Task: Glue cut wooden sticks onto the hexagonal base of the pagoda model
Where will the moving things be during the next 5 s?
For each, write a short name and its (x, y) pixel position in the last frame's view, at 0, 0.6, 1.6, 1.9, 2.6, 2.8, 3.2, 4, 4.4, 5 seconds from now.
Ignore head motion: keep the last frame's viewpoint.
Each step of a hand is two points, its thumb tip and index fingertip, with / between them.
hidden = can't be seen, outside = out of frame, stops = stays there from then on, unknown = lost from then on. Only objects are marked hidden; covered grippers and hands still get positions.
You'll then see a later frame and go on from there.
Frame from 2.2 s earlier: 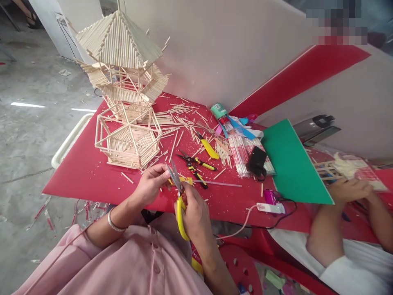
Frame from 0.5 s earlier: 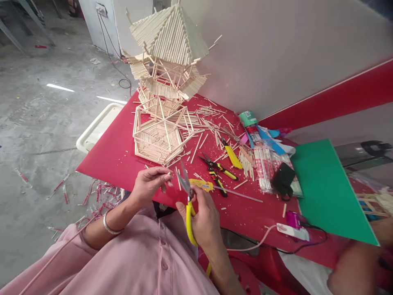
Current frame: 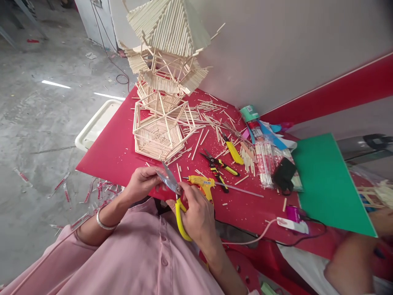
yellow-handled scissors: (179, 196) (169, 202) (166, 199) (168, 200) (174, 201) (175, 198) (172, 196) (169, 198) (184, 195) (222, 143)
short wooden stick piece: (162, 175) (155, 182) hidden hidden hidden (160, 180) hidden hidden (156, 178) (151, 162)
left hand: (169, 177)/(167, 183) (160, 185)/(157, 188) (150, 178)/(149, 189) (154, 179)/(152, 191) (161, 181)/(156, 192) (161, 180)/(157, 187) (158, 177)/(155, 184) (155, 181)/(149, 187) (156, 177)/(153, 180) (153, 161)/(151, 169)
right hand: (173, 197)/(178, 184) (163, 201)/(167, 196) (159, 201)/(164, 188) (161, 201)/(165, 191) (166, 201)/(171, 195) (169, 197)/(173, 190) (168, 197)/(171, 184) (163, 200)/(167, 188) (180, 192)/(185, 185) (223, 146)/(226, 137)

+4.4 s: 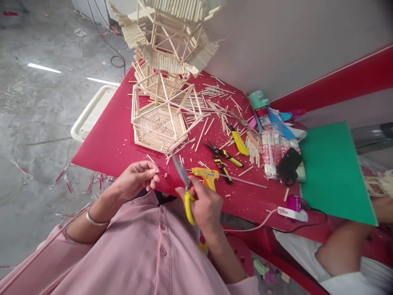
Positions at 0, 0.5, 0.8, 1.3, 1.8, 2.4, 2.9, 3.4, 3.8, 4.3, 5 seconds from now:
yellow-handled scissors: (188, 188) (228, 133) (224, 134) stops
short wooden stick piece: (158, 172) (152, 155) (149, 151) (140, 147) (141, 145) stops
left hand: (158, 171)/(155, 174) (155, 154)/(152, 162) (150, 148)/(147, 158) (140, 145)/(144, 152) (140, 146)/(144, 152) (143, 151)/(149, 146) stops
right hand: (184, 186)/(189, 178) (229, 136)/(232, 126) (183, 156)/(180, 154) (154, 156)/(142, 146) (153, 154)/(139, 143) (153, 154)/(143, 140) (151, 154)/(141, 139) (150, 153)/(143, 141) (151, 153)/(142, 142) (149, 151)/(141, 142) (150, 149)/(143, 142)

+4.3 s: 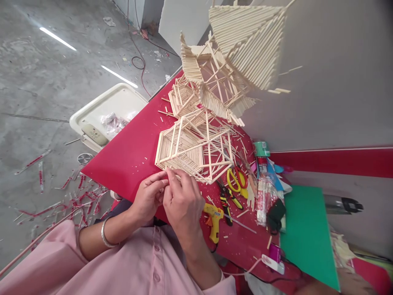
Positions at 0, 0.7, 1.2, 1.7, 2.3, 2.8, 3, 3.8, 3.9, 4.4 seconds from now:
yellow-handled scissors: (235, 175) (235, 175) (235, 175) (235, 175) (235, 175) (238, 173) (233, 170) (254, 210) (230, 229) (203, 228)
short wooden stick piece: (167, 170) (168, 170) (167, 169) (171, 172) (199, 210) (209, 210) (210, 216) (197, 204) (201, 207) (200, 219)
left hand: (169, 180)/(172, 172) (169, 183)/(170, 172) (172, 184)/(173, 174) (169, 183)/(168, 179) (205, 216)/(194, 207) (216, 220)/(202, 205) (216, 221)/(201, 210) (198, 207)/(191, 201) (204, 211)/(195, 205) (207, 225)/(199, 217)
right hand: (175, 181)/(167, 169) (176, 180)/(169, 169) (174, 179)/(168, 171) (179, 185)/(171, 172) (197, 225)/(191, 211) (245, 188)/(248, 176) (240, 178)/(243, 167) (245, 208)/(259, 192) (227, 228)/(237, 208) (202, 232)/(205, 214)

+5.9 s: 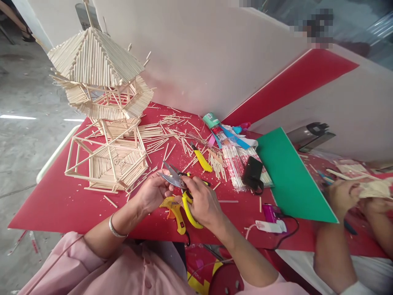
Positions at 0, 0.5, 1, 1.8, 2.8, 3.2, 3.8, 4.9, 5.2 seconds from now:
yellow-handled scissors: (185, 190) (187, 188) (185, 187) (184, 187) (184, 188) (183, 188) (183, 188) (193, 170) (192, 173)
short wooden stick piece: hidden (171, 174) hidden hidden hidden hidden hidden (161, 195) (120, 210)
left hand: (171, 177)/(167, 177) (173, 174)/(170, 175) (172, 176)/(169, 176) (173, 176)/(167, 176) (170, 175)/(166, 175) (169, 175)/(166, 176) (170, 174)/(168, 176) (160, 195)/(159, 191) (117, 211)/(120, 208)
right hand: (178, 193)/(180, 178) (183, 189)/(183, 180) (182, 188)/(181, 174) (179, 189)/(180, 179) (181, 190)/(178, 175) (185, 189)/(180, 177) (186, 190)/(178, 174) (194, 178)/(193, 172) (126, 213)/(123, 209)

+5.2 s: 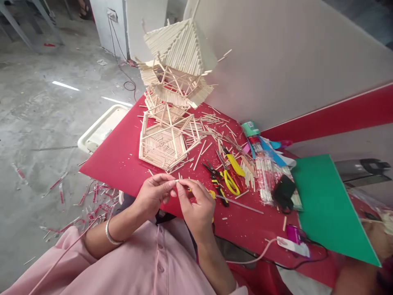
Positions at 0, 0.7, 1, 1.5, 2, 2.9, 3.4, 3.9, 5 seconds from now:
short wooden stick piece: (177, 182) (146, 167) (147, 164) (146, 159) (145, 158) (145, 159) (144, 158) (146, 158) (147, 167)
left hand: (177, 181)/(173, 181) (144, 166)/(146, 174) (144, 167)/(149, 168) (137, 164)/(139, 164) (136, 164)/(141, 163) (134, 164)/(141, 160) (135, 164)/(143, 159) (136, 163)/(143, 159) (138, 170)/(139, 171)
right hand: (182, 186)/(179, 182) (151, 174)/(143, 165) (151, 171)/(143, 161) (152, 165)/(146, 157) (151, 164)/(145, 156) (155, 171)/(149, 155) (153, 171)/(145, 155) (153, 169)/(146, 158) (152, 176)/(147, 164)

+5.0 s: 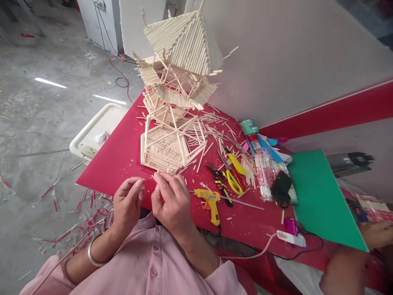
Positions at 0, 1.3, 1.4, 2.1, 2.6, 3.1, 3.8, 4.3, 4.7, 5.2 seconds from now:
yellow-handled scissors: (228, 172) (243, 169) (240, 173) (210, 209) (218, 203) (225, 192) (225, 193) (226, 193) (223, 195) (225, 196)
short wooden stick piece: (154, 176) (209, 192) (209, 191) (199, 197) (217, 194) (225, 181) (222, 180) (221, 181) stops
left hand: (143, 179)/(144, 180) (215, 198)/(206, 193) (215, 197)/(206, 192) (209, 199)/(206, 207) (223, 195)/(228, 203) (230, 183)/(226, 182) (229, 184)/(225, 186) (227, 184)/(224, 186) (225, 184)/(222, 186) (222, 185)/(222, 188)
right hand: (159, 185)/(153, 173) (237, 174)/(244, 163) unknown

